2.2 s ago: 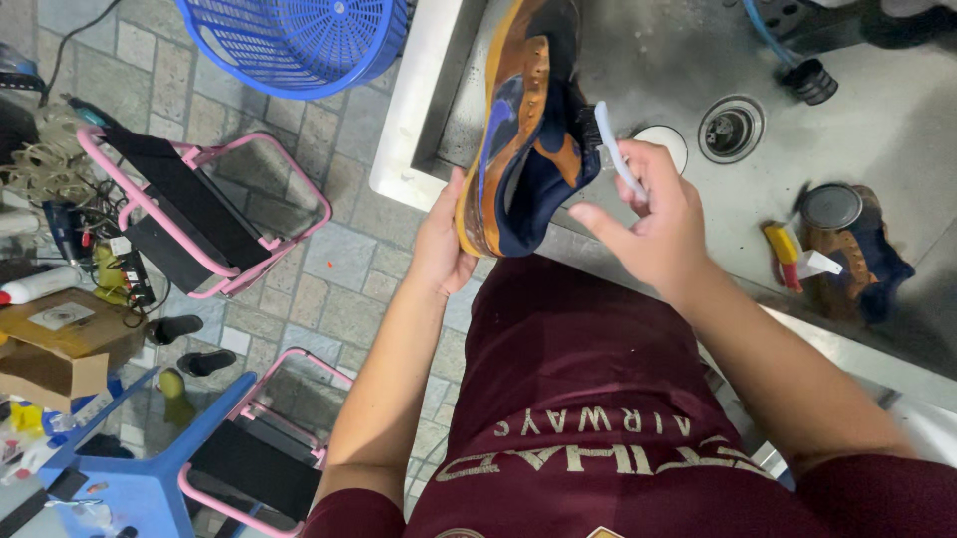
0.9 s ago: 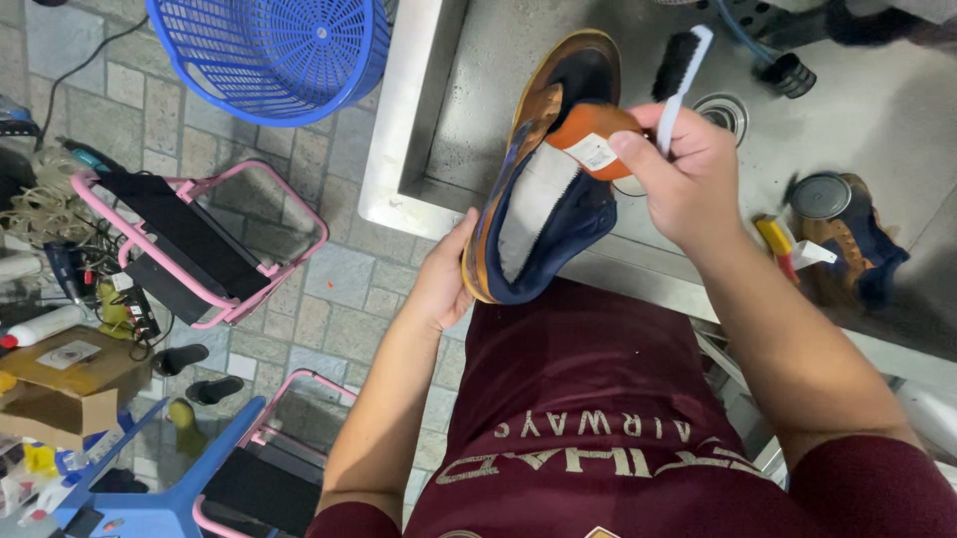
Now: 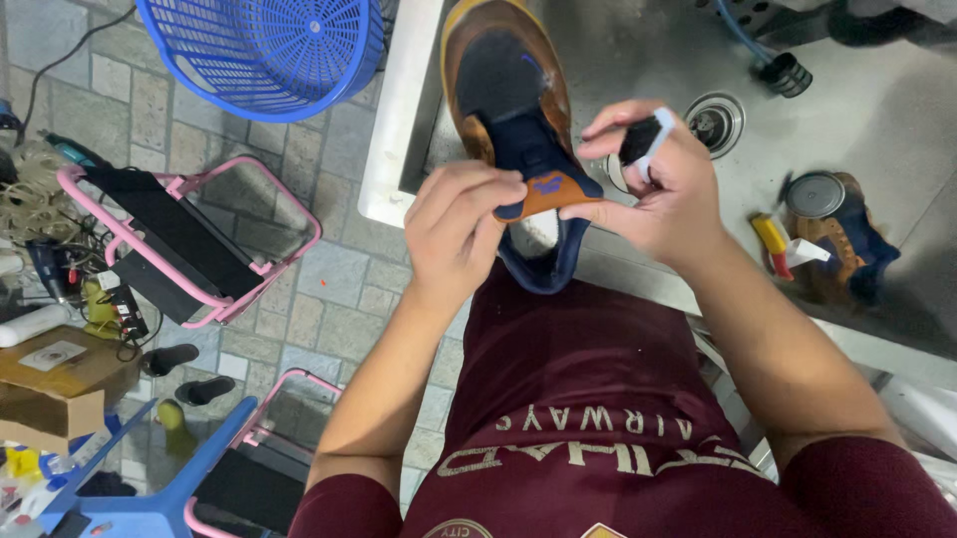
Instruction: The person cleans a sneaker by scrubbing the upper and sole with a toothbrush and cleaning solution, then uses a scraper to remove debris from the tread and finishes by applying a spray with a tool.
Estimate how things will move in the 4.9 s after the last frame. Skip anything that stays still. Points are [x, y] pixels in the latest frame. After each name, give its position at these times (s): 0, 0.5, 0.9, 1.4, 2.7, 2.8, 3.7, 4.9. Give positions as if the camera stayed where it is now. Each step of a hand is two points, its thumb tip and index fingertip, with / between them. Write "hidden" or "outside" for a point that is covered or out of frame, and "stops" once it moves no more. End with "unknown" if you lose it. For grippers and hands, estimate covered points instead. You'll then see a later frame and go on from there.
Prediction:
orange and navy sneaker: [517, 142] [555, 132] [567, 155] [535, 139] [469, 164] [466, 172] [472, 200] [461, 197]
white toothbrush with black bristles: [646, 142] [625, 103] [622, 110] [612, 116] [646, 168] [633, 176] [512, 187] [489, 258]
left hand: [509, 201]/[511, 188] [543, 275]/[501, 226] [543, 214]/[532, 143] [551, 254]/[504, 145] [448, 179]/[433, 140] [430, 174]/[429, 147] [439, 192]/[445, 181] [425, 180]/[444, 185]
right hand: [565, 217]/[588, 149] [609, 180]/[604, 137] [603, 191]/[597, 148] [583, 182]/[579, 155] [648, 181]/[650, 178] [641, 179]/[640, 180] [553, 211]/[526, 196] [534, 258]/[504, 250]

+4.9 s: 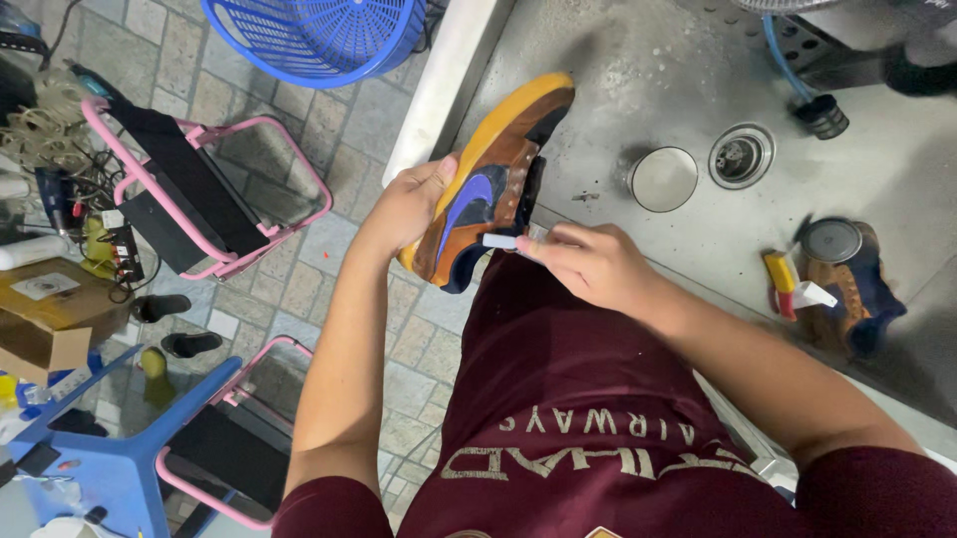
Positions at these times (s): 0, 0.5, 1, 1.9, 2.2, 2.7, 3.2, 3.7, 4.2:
orange and navy sneaker: [486, 182] [518, 164] [670, 246] [832, 330] [834, 387] [827, 305] [845, 292] [863, 292] [860, 298]
white toothbrush with black bristles: [505, 242] [645, 161] [789, 240] [779, 378] [829, 422] [773, 299] [766, 271] [789, 290] [791, 295]
left hand: [453, 158]/[470, 169] [432, 144]/[513, 162] [611, 212]/[637, 259] [710, 300]/[742, 264] [656, 212]/[663, 205] [641, 212]/[649, 180] [622, 234]/[626, 198] [611, 229]/[612, 192] [602, 229]/[603, 192]
right hand: [549, 249]/[522, 235] [623, 204]/[629, 202] [709, 256]/[725, 210] [739, 359]/[751, 348] [794, 392]/[805, 396] [733, 297]/[771, 317] [732, 282]/[758, 287] [759, 290]/[770, 293] [758, 288]/[770, 293]

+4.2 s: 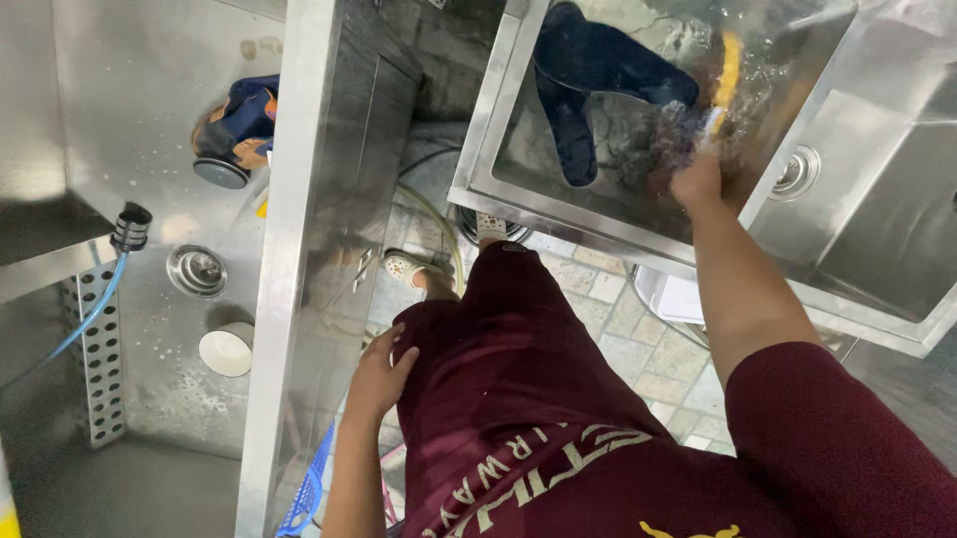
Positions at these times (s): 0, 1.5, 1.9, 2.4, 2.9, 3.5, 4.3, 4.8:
orange and navy sneaker: [712, 96] [793, 295] stops
orange and navy sneaker with white tag: [239, 126] [239, 126] [239, 126] [448, 95] [82, 404] hidden [838, 443] [742, 105]
white toothbrush with black bristles: [712, 126] [743, 175] [815, 277] [846, 362] [625, 259] [633, 202] [645, 114] [645, 114]
left hand: [414, 350]/[399, 324] [383, 329]/[383, 311] [431, 134]/[429, 102] [450, 99]/[446, 80] [169, 248]/[228, 198] [165, 375]/[211, 361] [308, 258]/[306, 236] [355, 300]/[350, 279]
right hand: [675, 160]/[696, 146] [676, 195]/[707, 185] [774, 291]/[793, 300] [809, 375]/[825, 389] [631, 315]/[621, 284] [521, 275]/[497, 257] [885, 449]/[914, 447] [688, 179]/[724, 181]

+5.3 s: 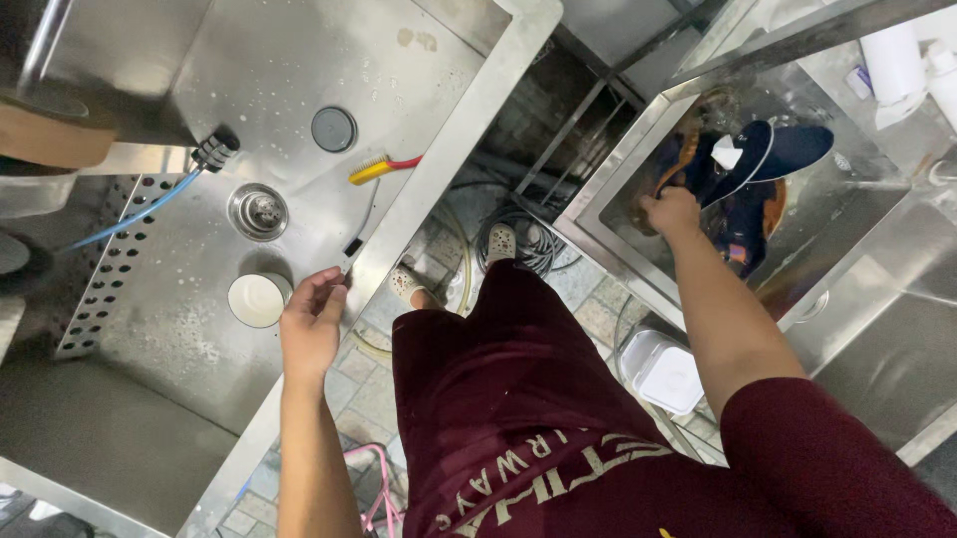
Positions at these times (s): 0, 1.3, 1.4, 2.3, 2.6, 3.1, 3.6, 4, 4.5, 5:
orange and navy sneaker with white tag: [685, 157] [541, 219] [459, 221] [349, 203] [334, 222] [337, 206] [333, 210] [337, 207] [331, 215] [345, 220]
left hand: [339, 289]/[336, 273] [372, 221]/[395, 207] [363, 171]/[404, 167] unknown
right hand: [636, 197]/[656, 203] [617, 246]/[583, 199] [536, 236]/[495, 198] [398, 155]/[362, 149] [393, 186]/[369, 156] [394, 172]/[369, 149] [391, 181]/[366, 153] [390, 162]/[359, 147] [388, 177]/[370, 153] [398, 188]/[391, 161]

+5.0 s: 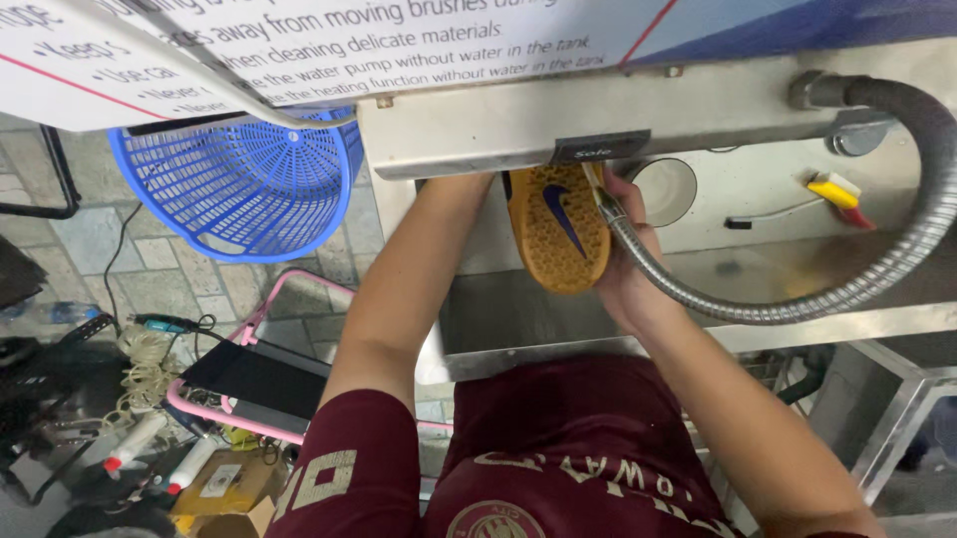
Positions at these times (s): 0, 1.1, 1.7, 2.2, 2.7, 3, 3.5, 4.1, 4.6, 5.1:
orange and navy sneaker with white tag: [559, 227] [473, 282] [484, 271] [521, 278] [529, 281] [532, 276] [538, 270] [521, 267] [494, 252] [500, 254]
small metal scraper: hidden hidden [625, 223] [615, 311] [625, 314] [655, 307] [621, 303] [624, 289] [626, 277] [621, 286]
right hand: [616, 209]/[600, 178] [578, 216]/[560, 205] [631, 237]/[634, 224] [627, 316]/[638, 303] [649, 319]/[646, 309] [643, 326]/[639, 299] [635, 323]/[631, 304] [668, 309]/[671, 278] [641, 295]/[646, 276] [643, 298]/[652, 285]

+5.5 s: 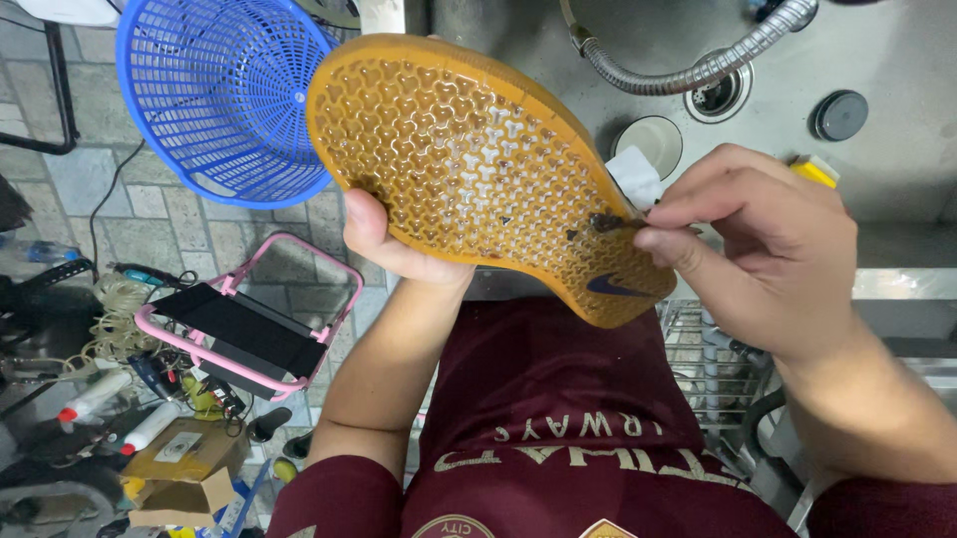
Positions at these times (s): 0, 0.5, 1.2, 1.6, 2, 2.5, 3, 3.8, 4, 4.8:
orange and navy sneaker with white tag: [484, 179] [483, 180] [481, 183] [493, 175] [526, 208] [542, 207] [570, 224] [595, 235] [599, 233] [620, 234]
small metal scraper: [628, 223] [635, 212] [629, 230] [729, 210] hidden hidden hidden [830, 238] [837, 249] [824, 219]
left hand: [350, 195]/[408, 109] [357, 204]/[416, 119] [367, 210]/[420, 129] [342, 185]/[403, 102] [367, 163]/[436, 104] [593, 262]/[564, 228] [564, 266]/[550, 256] [596, 272]/[583, 267] [610, 283]/[602, 270] [602, 242]/[600, 207]
right hand: [644, 235]/[658, 218] [638, 222]/[672, 200] [620, 235]/[658, 232] [684, 226]/[705, 200] [673, 298]/[693, 244] [653, 295]/[709, 226] [645, 304]/[723, 230] [704, 339]/[794, 248] [705, 344]/[801, 247] [708, 322]/[790, 239]

